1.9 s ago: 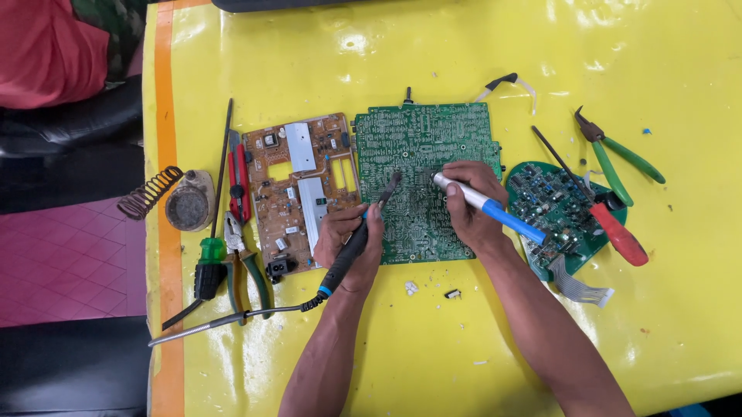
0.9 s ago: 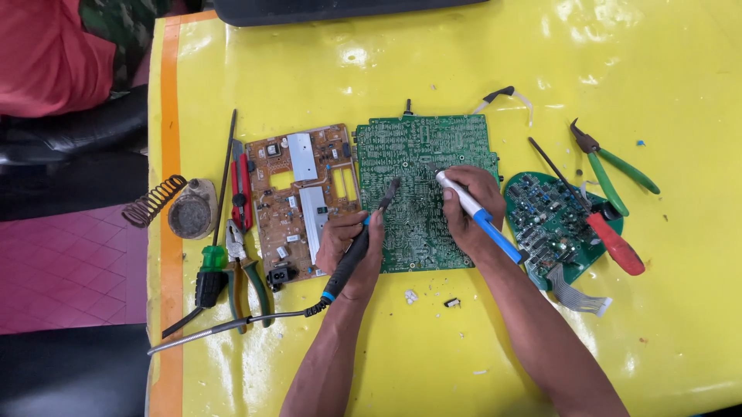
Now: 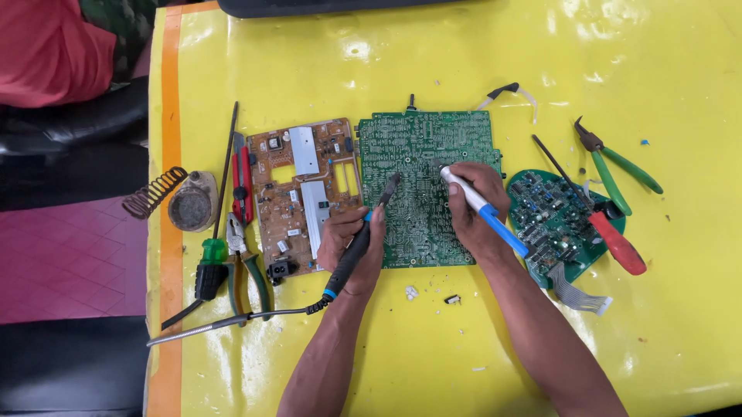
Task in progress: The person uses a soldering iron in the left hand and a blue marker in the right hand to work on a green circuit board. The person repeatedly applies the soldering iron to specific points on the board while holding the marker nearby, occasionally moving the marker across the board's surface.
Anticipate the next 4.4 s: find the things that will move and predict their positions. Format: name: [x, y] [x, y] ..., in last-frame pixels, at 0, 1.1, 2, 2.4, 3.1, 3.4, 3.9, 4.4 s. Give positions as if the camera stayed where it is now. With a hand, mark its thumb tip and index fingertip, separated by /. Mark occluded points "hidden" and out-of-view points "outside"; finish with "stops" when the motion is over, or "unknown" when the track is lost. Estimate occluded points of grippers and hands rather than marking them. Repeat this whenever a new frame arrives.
blue and silver marker-like desoldering pump: [482, 208] [484, 205] [488, 205] [487, 203] [493, 197] [498, 197] [498, 202] [491, 202]
right hand: [455, 183]/[451, 172] [455, 179]/[452, 172] [463, 178]/[462, 167] [462, 177]/[458, 167] [471, 170]/[469, 161] [478, 169]/[474, 158] [466, 176]/[464, 173] [461, 178]/[459, 171]

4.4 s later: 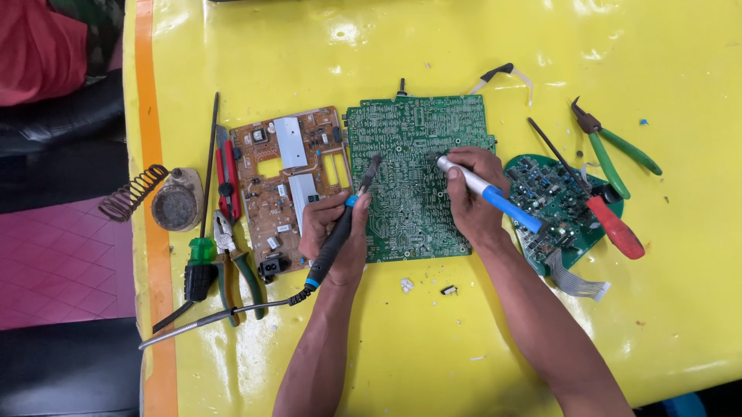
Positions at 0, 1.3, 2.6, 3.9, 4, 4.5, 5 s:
blue and silver marker-like desoldering pump: [487, 191] [484, 191] [476, 196] [502, 182] [501, 185] [484, 183] [469, 182]
right hand: [455, 167]/[453, 159] [457, 166]/[452, 160] [444, 172]/[439, 164] [472, 157]/[464, 156] [470, 160]/[462, 160] [450, 159]/[451, 153] [437, 168]/[436, 155]

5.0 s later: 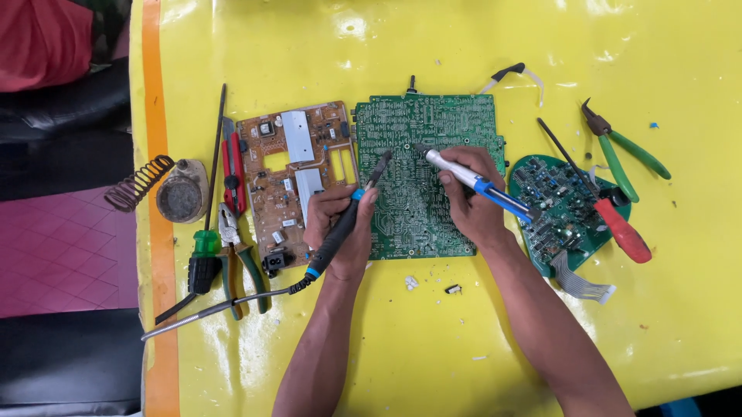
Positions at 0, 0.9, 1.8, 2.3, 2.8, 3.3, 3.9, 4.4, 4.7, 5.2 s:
black and blue soldering iron: [341, 227] [340, 228] [336, 233] [334, 236] [332, 239] [328, 242] [330, 244] [332, 240] [334, 239] [335, 233]
blue and silver marker-like desoldering pump: [477, 182] [466, 190] [475, 198] [474, 199] [470, 198] [474, 203] [473, 200] [474, 200] [478, 199] [474, 193]
left hand: [375, 192]/[351, 208] [377, 193]/[350, 209] [368, 198]/[346, 215] [356, 196]/[344, 221] [348, 200]/[342, 226] [340, 205]/[341, 229] [343, 208]/[342, 232] [344, 201]/[344, 227] [348, 202]/[346, 228] [358, 194]/[350, 219]
right hand: [445, 167]/[444, 154] [434, 182]/[431, 169] [438, 182]/[443, 172] [440, 183]/[441, 174] [434, 183]/[436, 175] [437, 187]/[438, 181] [436, 185]/[438, 179] [435, 185]/[439, 178] [438, 183]/[439, 178] [440, 173]/[445, 166]

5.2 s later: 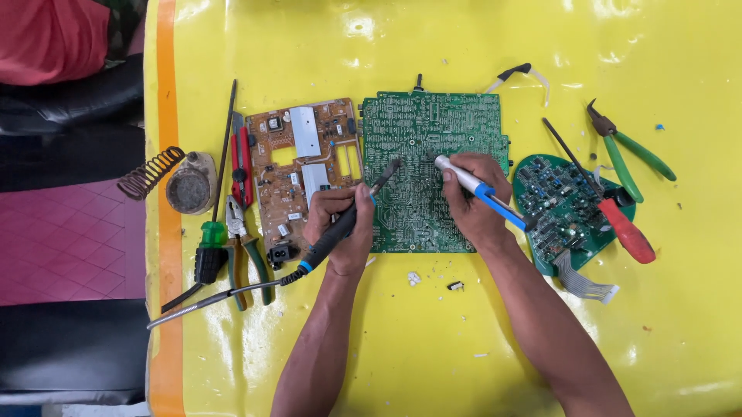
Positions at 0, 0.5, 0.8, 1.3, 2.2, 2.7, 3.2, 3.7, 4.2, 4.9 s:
black and blue soldering iron: [342, 225] [344, 225] [343, 222] [342, 220] [337, 215] [337, 212] [337, 205] [331, 208] [331, 205] [325, 184]
blue and silver marker-like desoldering pump: [480, 189] [489, 189] [488, 184] [512, 174] [534, 161] [514, 163] [503, 164] [491, 166] [493, 149] [465, 125]
left hand: [365, 187]/[357, 211] [366, 186]/[357, 210] [364, 185]/[356, 207] [361, 182]/[353, 205] [359, 176]/[350, 199] [368, 175]/[348, 190] [376, 176]/[347, 188] [370, 176]/[344, 188] [370, 175]/[343, 189] [368, 152]/[343, 170]
right hand: [447, 169]/[451, 162] [453, 168]/[457, 163] [454, 164]/[458, 158] [481, 151]/[481, 147] [498, 143]/[498, 144] [477, 145]/[479, 139] [467, 147]/[474, 139] [459, 151]/[464, 140] [456, 146]/[457, 141] [429, 121]/[433, 121]

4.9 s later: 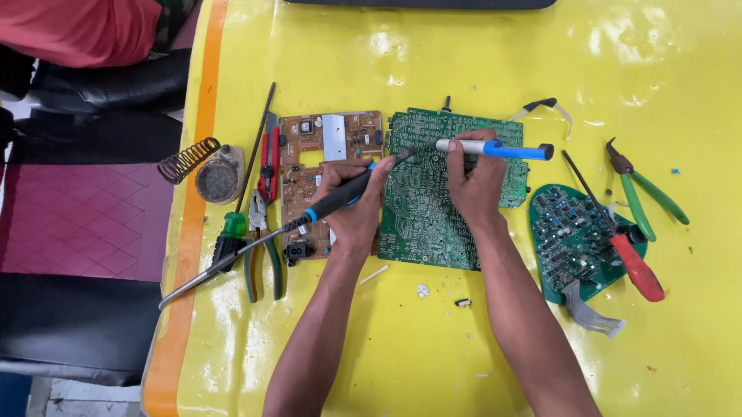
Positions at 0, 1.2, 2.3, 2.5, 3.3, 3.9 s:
black and blue soldering iron: [351, 189] [358, 161] [360, 159] [363, 162] [373, 165] [382, 170]
left hand: [396, 163]/[370, 177] [401, 136]/[376, 153] [401, 136]/[375, 152] [402, 136]/[377, 153] [412, 137]/[386, 155] [417, 140]/[391, 158]
right hand: [455, 141]/[458, 141] [452, 142]/[456, 142] [455, 142]/[458, 140] [455, 144]/[458, 144] [464, 138]/[469, 136] [467, 136]/[474, 133]

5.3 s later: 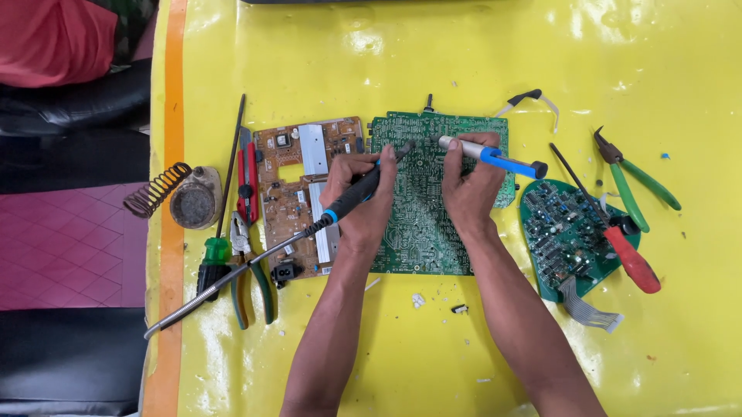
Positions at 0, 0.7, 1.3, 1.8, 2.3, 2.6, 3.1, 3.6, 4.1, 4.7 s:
blue and silver marker-like desoldering pump: [487, 154] [494, 151] [539, 141] [551, 139] [561, 135] [571, 133] [574, 132] [571, 131] [574, 132] [562, 130]
right hand: [454, 138]/[458, 138] [462, 137]/[464, 138] [502, 128]/[498, 134] [514, 126]/[509, 132] [522, 124]/[519, 131] [531, 125]/[527, 131] [536, 124]/[533, 129] [532, 124]/[531, 129] [538, 124]/[536, 128] [523, 122]/[521, 129]

